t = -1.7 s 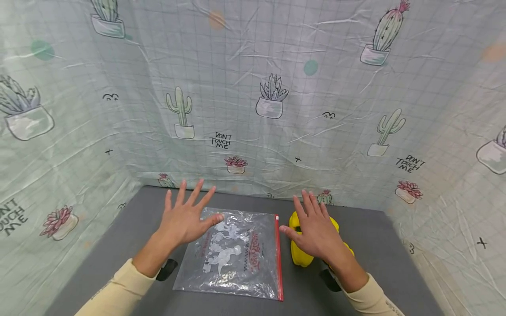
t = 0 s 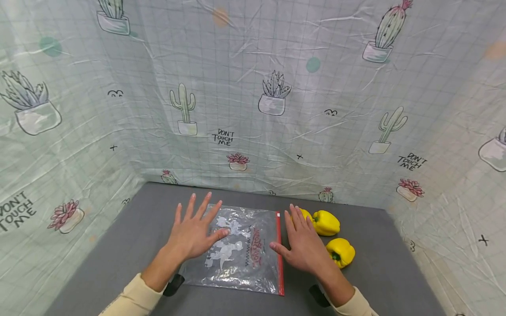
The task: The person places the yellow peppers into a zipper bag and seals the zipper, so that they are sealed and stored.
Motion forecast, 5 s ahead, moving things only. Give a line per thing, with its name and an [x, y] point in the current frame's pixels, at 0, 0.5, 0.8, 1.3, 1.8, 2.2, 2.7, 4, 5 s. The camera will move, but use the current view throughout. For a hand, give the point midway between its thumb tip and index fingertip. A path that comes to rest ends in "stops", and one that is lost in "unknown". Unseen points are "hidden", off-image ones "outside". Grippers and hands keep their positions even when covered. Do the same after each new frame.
right hand: [277, 229] [273, 234] [271, 235] [269, 242] [265, 247] unknown

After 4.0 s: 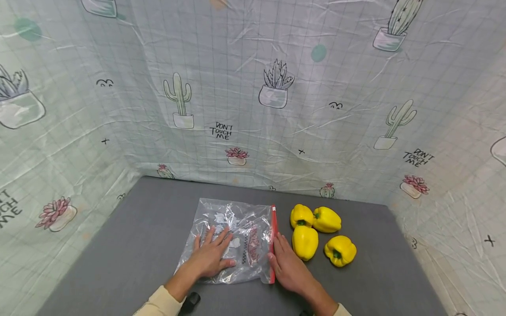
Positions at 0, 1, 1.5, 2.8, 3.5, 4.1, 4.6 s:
clear zipper bag with red zip: [232, 242] [229, 240] [229, 240] [222, 240] [220, 240] stops
left hand: [232, 249] [219, 249] [223, 249] [232, 250] [235, 252] [242, 236] [229, 235]

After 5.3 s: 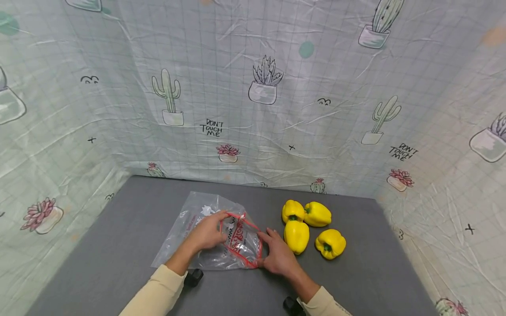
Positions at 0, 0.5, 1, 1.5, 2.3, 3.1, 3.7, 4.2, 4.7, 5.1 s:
yellow bell pepper: [296, 236] [296, 236] [296, 236] [296, 236] [297, 235] [295, 234] [293, 235] [288, 235] [285, 235] [280, 234]
left hand: [226, 228] [230, 236] stops
right hand: [255, 249] [254, 248] [256, 242] [272, 229] [294, 229] [294, 234] [292, 234] [288, 233] [283, 234] [279, 232]

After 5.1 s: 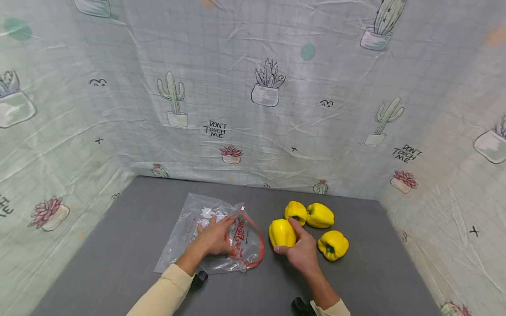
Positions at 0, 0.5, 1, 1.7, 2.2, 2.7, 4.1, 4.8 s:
yellow bell pepper: [282, 234] [276, 234] [271, 235] [263, 235] [258, 234] [253, 237] [249, 231] [249, 230]
right hand: [281, 233] [275, 232] [270, 233] [261, 233] [256, 233] [251, 236] [249, 234] [249, 232]

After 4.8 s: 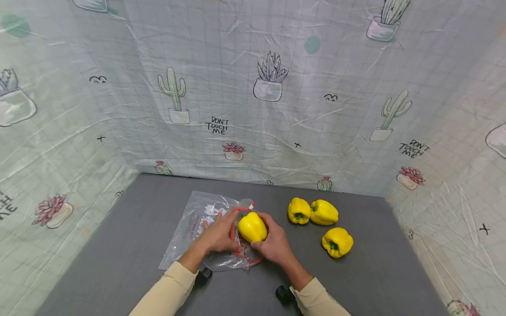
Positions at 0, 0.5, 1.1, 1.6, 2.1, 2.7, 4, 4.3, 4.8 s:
clear zipper bag with red zip: [209, 232] [210, 231] [212, 230] [212, 227] stops
yellow bell pepper: [252, 227] [250, 226] [250, 223] [249, 221] [249, 217] [242, 210] [238, 207] stops
right hand: [252, 229] [251, 228] [251, 225] [253, 222] [252, 217] [249, 216] [271, 207] [283, 203] [299, 202]

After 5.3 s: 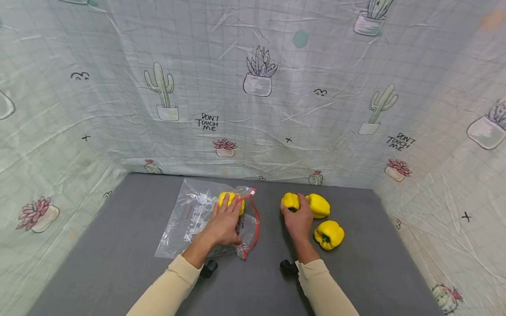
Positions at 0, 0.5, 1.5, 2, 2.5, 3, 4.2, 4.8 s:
yellow bell pepper: [290, 203] [288, 202] [283, 207] [277, 209] [271, 212] [264, 215] [253, 218] [254, 215]
right hand: [290, 201] [290, 201] [283, 206] [278, 207] [272, 209] [265, 212] [253, 216] [257, 217]

